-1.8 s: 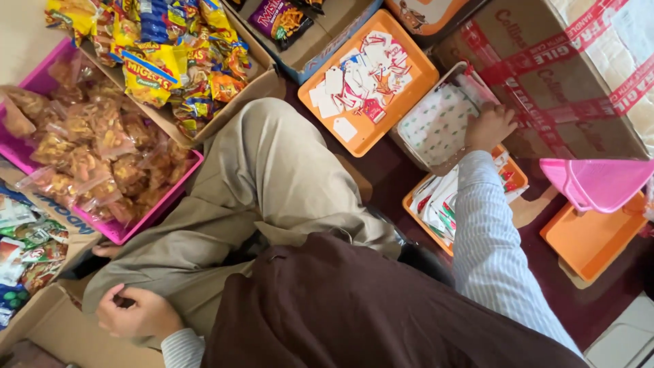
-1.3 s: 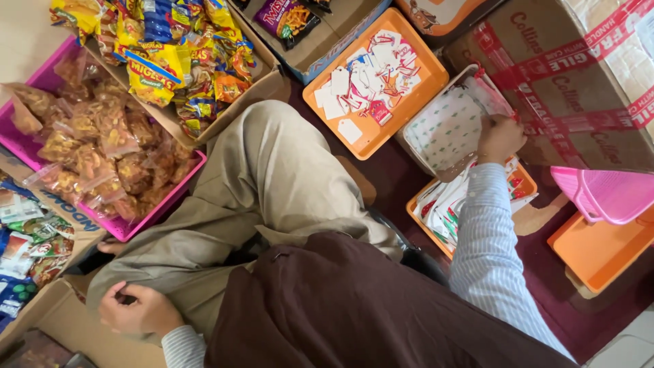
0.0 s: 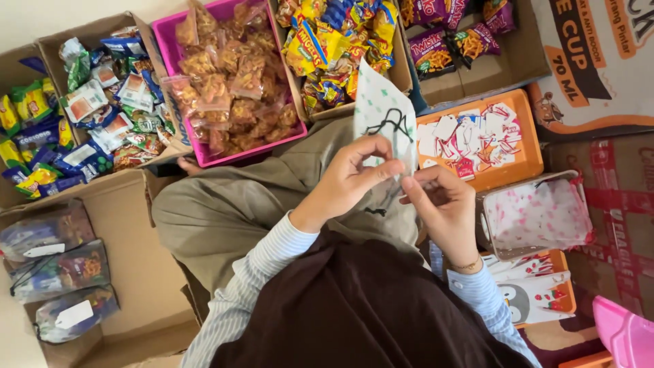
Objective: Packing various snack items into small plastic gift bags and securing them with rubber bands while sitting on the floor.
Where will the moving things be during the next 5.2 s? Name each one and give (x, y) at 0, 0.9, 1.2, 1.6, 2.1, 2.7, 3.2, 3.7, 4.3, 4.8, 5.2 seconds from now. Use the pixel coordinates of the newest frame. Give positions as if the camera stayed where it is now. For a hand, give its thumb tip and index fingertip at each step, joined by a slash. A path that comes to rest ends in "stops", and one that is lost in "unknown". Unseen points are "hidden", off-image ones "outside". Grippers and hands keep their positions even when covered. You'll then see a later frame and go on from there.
translucent green-patterned drawstring gift bag: (384, 128) (398, 144) (405, 133) (403, 168) (392, 159) (392, 126) (394, 145) (385, 158) (365, 148) (376, 135) (348, 159)
purple Twistko snack packet: (476, 43) (476, 43) (476, 43) (476, 43) (476, 43) (471, 41) (466, 89) (406, 180) (404, 167) (394, 169) (385, 167)
left hand: (403, 166)/(394, 164) (386, 158)/(389, 146) (390, 162)/(397, 157) (389, 151)/(392, 167) (376, 149)/(402, 141) (380, 148)/(410, 134) (384, 146)/(416, 128) (392, 161)/(426, 145) (377, 166)/(386, 151) (376, 158)/(379, 152) (386, 150)/(389, 148)
right hand: (404, 182)/(406, 185) (425, 160)/(462, 156) (405, 188)/(397, 170) (398, 198)/(399, 196) (474, 54)/(489, 47) (462, 52)/(481, 59) (465, 151)/(514, 100) (423, 208)/(445, 165) (419, 188)/(431, 157) (415, 171)/(415, 160) (402, 195)/(398, 159)

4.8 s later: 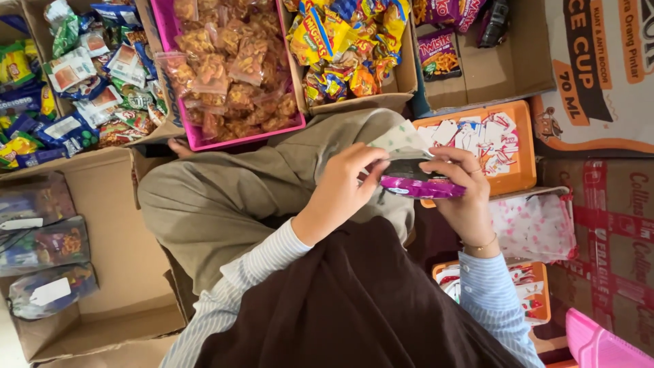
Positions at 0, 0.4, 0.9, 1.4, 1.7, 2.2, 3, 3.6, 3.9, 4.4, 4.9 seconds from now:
translucent green-patterned drawstring gift bag: (399, 145) (368, 167) (382, 126) (357, 145) (381, 131) (400, 123) (401, 153) (394, 157) (396, 162) (406, 174) (398, 173)
purple Twistko snack packet: (421, 185) (413, 182) (421, 152) (381, 147) (401, 145) (401, 128) (404, 165) (392, 168) (389, 166) (392, 169) (367, 159)
left hand: (385, 163)/(389, 158) (396, 155)/(398, 154) (413, 179)/(391, 174) (412, 178)/(403, 182) (420, 190)/(395, 180) (411, 173)/(410, 168) (413, 165)/(406, 129) (421, 180)/(402, 151) (387, 147)/(382, 154) (367, 170)/(390, 146) (362, 177)/(383, 152)
right hand: (420, 178)/(422, 168) (406, 201)/(405, 166) (416, 174)/(421, 166) (416, 160)/(419, 153) (414, 158)/(419, 149) (397, 156)/(407, 143) (407, 162)/(420, 159) (411, 161)/(418, 156) (406, 157)/(402, 148) (431, 186)/(404, 173) (380, 28)/outside

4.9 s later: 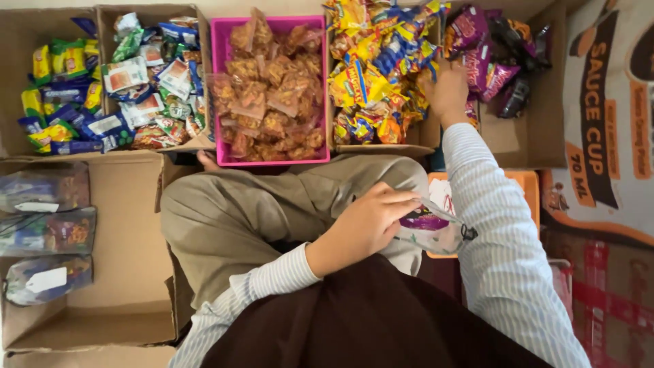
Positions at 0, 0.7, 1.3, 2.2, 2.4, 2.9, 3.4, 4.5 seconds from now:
translucent green-patterned drawstring gift bag: (431, 227) (431, 220) (433, 215) (410, 218) (410, 214) (424, 215) (424, 218) (216, 230)
yellow and blue snack packet: (421, 82) (474, 94) (437, 210) (415, 203) (410, 201) (420, 201) (423, 207) (217, 217)
left hand: (395, 223)/(420, 204) (393, 215)/(420, 192) (395, 217)/(434, 195) (387, 210)/(426, 193) (379, 200)/(421, 185) (402, 225)/(399, 219) (406, 231)/(404, 205) (192, 221)/(183, 222)
right hand: (424, 81)/(439, 57) (484, 110)/(490, 90) (442, 213)/(436, 205) (424, 201)/(423, 199) (426, 215)/(425, 195) (435, 204)/(441, 197) (455, 217)/(443, 217) (249, 220)/(266, 233)

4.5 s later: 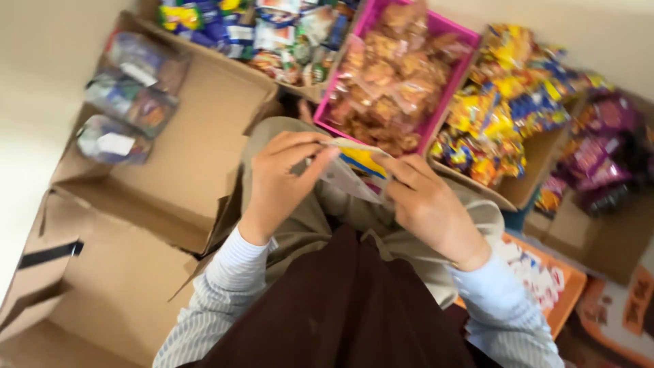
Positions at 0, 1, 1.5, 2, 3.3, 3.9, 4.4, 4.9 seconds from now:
translucent green-patterned drawstring gift bag: (354, 172) (262, 143) (262, 142) (259, 165) (241, 165) (252, 165) (253, 157) (227, 139)
purple Twistko snack packet: hidden hidden (246, 147) hidden hidden (259, 175) (259, 170) (236, 150)
yellow and blue snack packet: (362, 162) (260, 133) (257, 134) (240, 142) (246, 146) (246, 142) (246, 138) (216, 122)
red, white and green snack packet: hidden hidden (299, 63) (261, 153) (248, 162) (249, 163) (246, 153) (222, 137)
left hand: (337, 153)/(330, 150) (233, 153)/(230, 120) (234, 154)/(230, 119) (238, 167)/(230, 135) (203, 187)/(218, 179) (234, 157)/(226, 140) (222, 149)/(229, 141) (196, 136)/(200, 117)
right hand: (390, 179)/(393, 198) (294, 61)/(293, 58) (288, 72)/(302, 71) (267, 159)/(260, 138) (270, 166)/(259, 156) (270, 182)/(261, 154) (274, 165)/(263, 151) (253, 40)/(251, 32)

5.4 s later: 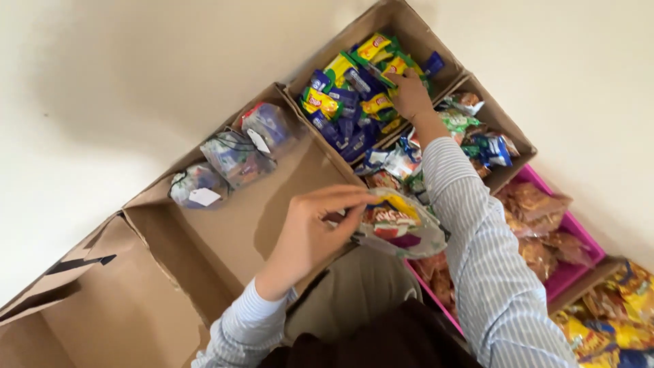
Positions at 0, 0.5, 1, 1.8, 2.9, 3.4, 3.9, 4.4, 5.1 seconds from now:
translucent green-patterned drawstring gift bag: (399, 225) (388, 214) (411, 254) outside outside outside outside outside outside
yellow and blue snack packet: (401, 208) (391, 198) (412, 236) hidden hidden hidden outside outside outside
red, white and green snack packet: (390, 221) (386, 214) (406, 255) outside outside outside outside outside hidden
yellow and green wafer packet: (403, 67) (410, 69) (474, 179) outside outside outside outside outside outside
left hand: (360, 214)/(374, 199) (354, 209)/(368, 193) (377, 246)/(393, 231) outside outside outside outside outside outside
right hand: (396, 98)/(387, 76) (398, 92)/(390, 77) (473, 203)/(494, 169) outside outside outside outside outside outside

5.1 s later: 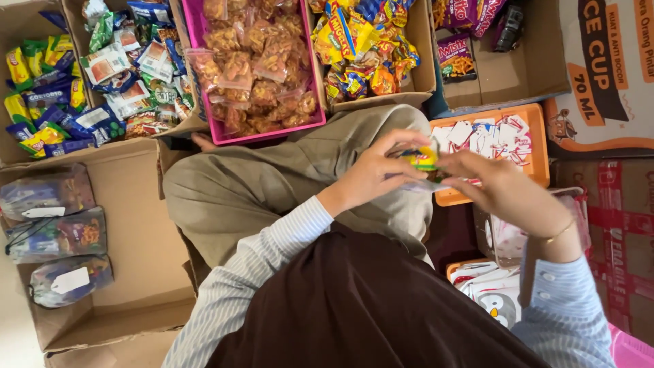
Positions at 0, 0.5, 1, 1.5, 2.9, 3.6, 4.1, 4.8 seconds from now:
yellow and green wafer packet: (419, 164) (406, 173) (403, 170) (399, 165) hidden hidden hidden hidden
left hand: (416, 180)/(424, 177) (412, 195)/(418, 192) (399, 186)/(399, 180) (394, 187)/(388, 181) (353, 155)/(360, 148) (377, 159)/(387, 159) (378, 139)/(387, 136) (371, 125)/(380, 121)
right hand: (451, 189)/(443, 164) (417, 196)/(419, 180) (439, 204)/(421, 173) (476, 173)/(474, 169) (466, 171)/(485, 157) (429, 174)/(432, 166) (434, 175)/(451, 158) (466, 174)/(475, 176)

